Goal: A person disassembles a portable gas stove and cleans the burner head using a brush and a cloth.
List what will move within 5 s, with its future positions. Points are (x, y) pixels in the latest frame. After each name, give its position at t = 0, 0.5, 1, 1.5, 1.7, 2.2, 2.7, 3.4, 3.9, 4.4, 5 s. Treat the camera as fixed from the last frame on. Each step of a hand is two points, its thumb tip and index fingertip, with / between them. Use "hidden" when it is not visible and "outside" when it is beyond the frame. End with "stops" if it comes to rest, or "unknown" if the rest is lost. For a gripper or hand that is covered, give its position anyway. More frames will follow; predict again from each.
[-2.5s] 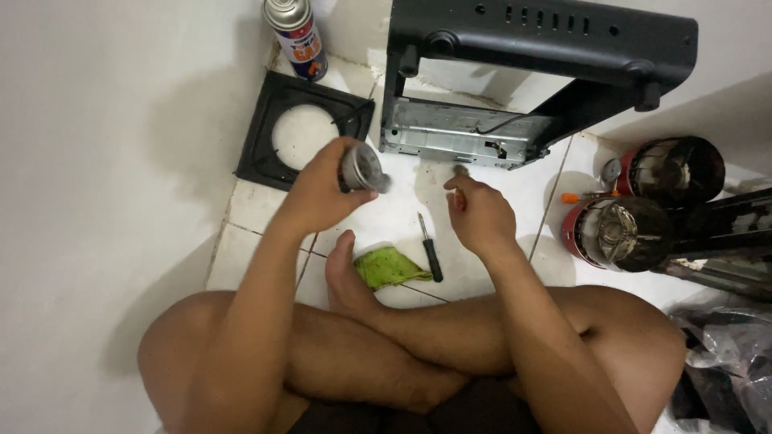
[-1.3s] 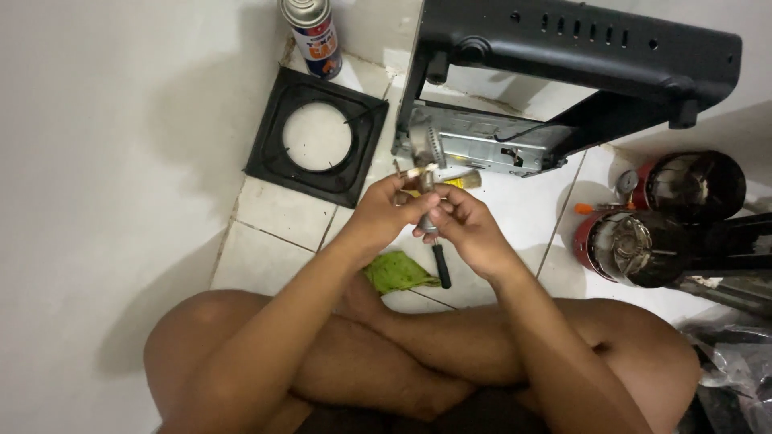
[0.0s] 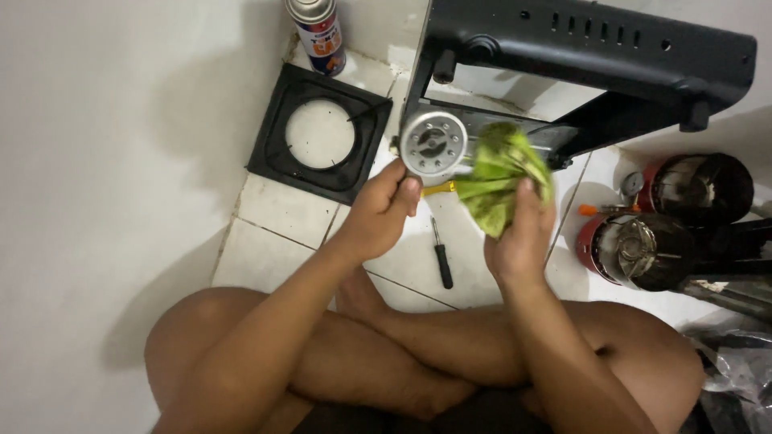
silver burner head with pipe: (433, 145) (447, 196) (446, 202) (446, 201) (449, 186) (441, 174) (445, 170) (438, 166) (436, 171) (436, 149) (413, 137)
green cloth: (501, 176) (470, 168) (470, 176) (471, 175) (484, 166) (480, 186) (473, 187) (470, 184) (462, 186) (508, 185) (478, 184)
left hand: (415, 178)/(422, 195) (436, 208)/(430, 210) (431, 211)/(432, 210) (431, 210)/(426, 218) (426, 201)/(423, 216) (421, 196)/(418, 198) (422, 196)/(415, 197) (421, 197)/(414, 185) (413, 198)/(407, 190) (405, 179)/(417, 176) (403, 177)/(420, 185)
right hand: (518, 181)/(519, 157) (459, 194)/(491, 152) (464, 195)/(481, 160) (470, 188)/(481, 163) (508, 171)/(500, 155) (474, 179)/(496, 176) (461, 187)/(477, 175) (461, 180)/(471, 167) (459, 184)/(459, 172) (532, 164)/(522, 158) (490, 173)/(509, 140)

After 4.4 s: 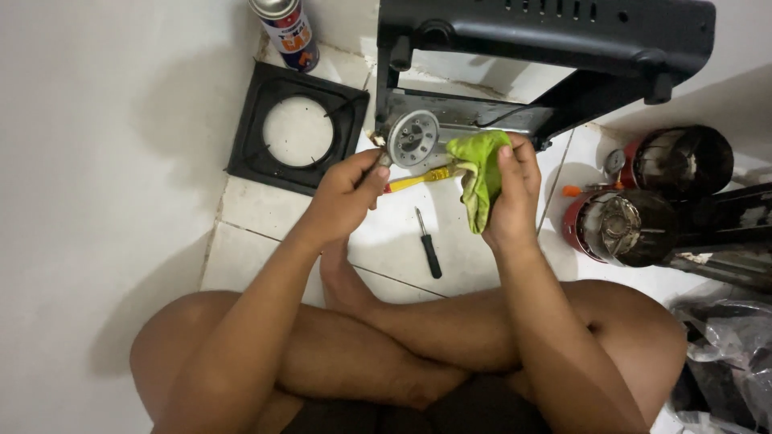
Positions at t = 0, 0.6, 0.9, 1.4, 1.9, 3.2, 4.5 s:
silver burner head with pipe: (411, 139) (386, 126) (386, 141) (388, 160) (419, 202) (397, 195) (381, 161)
green cloth: (479, 170) (452, 171) (456, 166) (432, 185) (431, 162) (482, 157) (405, 215)
left hand: (382, 170)/(394, 166) (378, 168)/(396, 175) (398, 190)/(405, 200) (400, 196)/(393, 214) (398, 202)/(401, 183) (394, 185)/(397, 185) (407, 182)/(402, 173)
right hand: (507, 148)/(498, 143) (467, 160)/(484, 126) (479, 151)/(477, 130) (444, 180)/(444, 139) (425, 185)/(424, 179) (509, 149)/(477, 135) (423, 181)/(426, 171)

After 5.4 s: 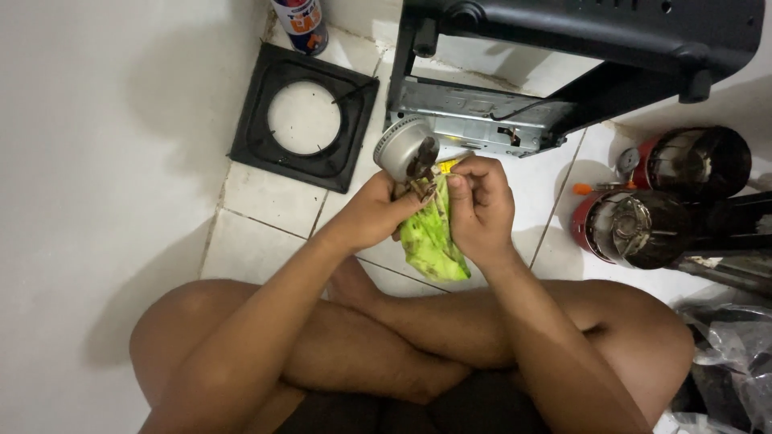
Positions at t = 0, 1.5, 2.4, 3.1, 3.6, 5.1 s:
silver burner head with pipe: (407, 151) (405, 153) (409, 151) (398, 151) (401, 152) (403, 170)
green cloth: (431, 235) (426, 251) (422, 248) (418, 257) (418, 256) (436, 229)
left hand: (424, 195)/(427, 193) (426, 194)/(426, 215) (427, 204)/(427, 187) (422, 195)/(428, 194) (422, 200)/(420, 194) (429, 199)/(432, 197)
right hand: (458, 172)/(456, 168) (449, 175)/(455, 172) (457, 169)/(457, 171) (444, 171)/(448, 172) (432, 187)/(442, 177) (458, 178)/(456, 172)

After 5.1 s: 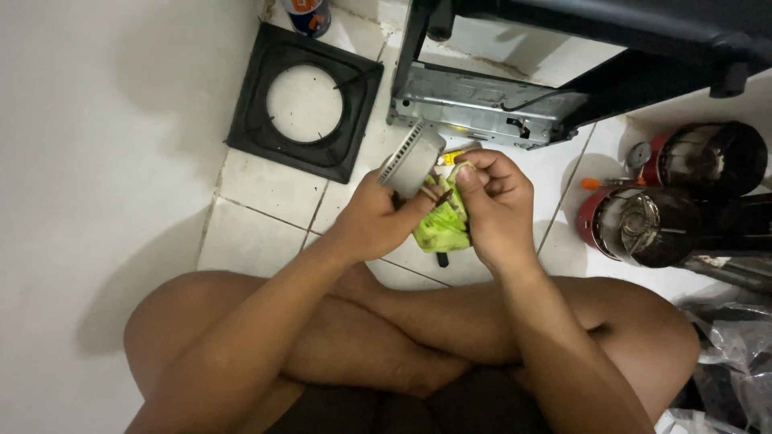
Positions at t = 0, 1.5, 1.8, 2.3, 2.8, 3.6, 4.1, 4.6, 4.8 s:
silver burner head with pipe: (410, 160) (429, 184) (407, 153) (364, 122) (373, 110) (423, 149) (445, 167) (438, 143) (439, 138)
green cloth: (442, 222) (451, 227) (441, 218) (429, 185) (460, 164) (445, 219) (443, 219) (492, 165) (483, 160)
left hand: (437, 191)/(440, 190) (424, 205)/(433, 149) (416, 175)/(420, 136) (416, 159)/(412, 145) (410, 152)/(403, 146) (417, 170)/(422, 144) (419, 186)/(422, 182) (408, 168)/(403, 158) (412, 168)/(403, 152)
right hand: (466, 169)/(464, 163) (459, 180)/(452, 180) (454, 173)/(450, 177) (429, 194)/(427, 163) (473, 154)/(473, 139) (471, 162)/(457, 153) (450, 169)/(452, 152) (533, 136)/(531, 128) (517, 143)/(518, 124)

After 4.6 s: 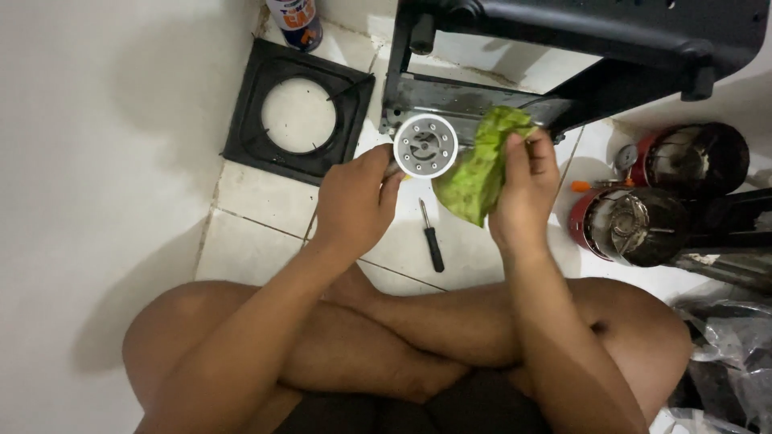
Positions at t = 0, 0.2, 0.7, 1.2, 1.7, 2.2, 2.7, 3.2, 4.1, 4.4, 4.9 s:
silver burner head with pipe: (426, 146) (427, 142) (430, 144) (430, 142) (441, 143) (450, 150) (443, 153) (426, 149) (423, 141) (438, 148) (431, 140)
green cloth: (480, 166) (470, 162) (459, 171) (448, 189) (439, 197) (459, 178) (480, 143) (459, 146) (462, 178) (454, 193) (447, 195)
left hand: (397, 171)/(392, 162) (401, 171)/(392, 156) (406, 169)/(394, 154) (410, 169)/(397, 155) (411, 164)/(407, 153) (419, 170)/(412, 162) (428, 190)/(416, 175) (424, 184)/(418, 209) (408, 166)/(422, 178) (418, 174)/(420, 197) (414, 176)/(405, 192)
right hand: (518, 137)/(517, 129) (503, 144)/(503, 126) (478, 151)/(474, 129) (461, 154)/(458, 138) (464, 154)/(448, 157) (500, 147)/(493, 128) (478, 156)/(478, 137) (447, 168)/(445, 151) (498, 152)/(493, 144) (474, 157)/(473, 149) (454, 161)/(461, 165)

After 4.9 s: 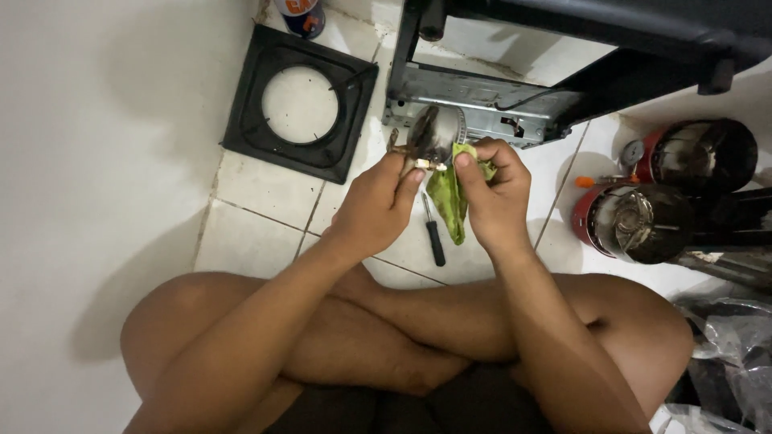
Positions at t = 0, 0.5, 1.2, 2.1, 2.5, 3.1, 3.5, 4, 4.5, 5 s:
silver burner head with pipe: (437, 136) (452, 158) (455, 176) (449, 193) (436, 170) (425, 146) (426, 149) (436, 150) (437, 145) (453, 157)
green cloth: (451, 192) (467, 194) (480, 135) (461, 149) (461, 133) (512, 130) (470, 207) (444, 240) (439, 243) (449, 224)
left hand: (419, 172)/(409, 188) (424, 182)/(410, 199) (418, 189)/(421, 207) (412, 197)/(401, 222) (403, 187)/(406, 209) (393, 168)/(417, 185) (394, 170)/(417, 190) (409, 174)/(422, 194) (414, 173)/(421, 197) (428, 187)/(419, 213)
right hand: (460, 157)/(466, 161) (484, 156)/(490, 162) (488, 160)/(491, 155) (470, 167)/(469, 170) (478, 155)/(470, 166) (509, 144)/(504, 148) (519, 148)/(519, 155) (461, 168)/(470, 179) (433, 184)/(463, 186) (438, 191)/(468, 189)

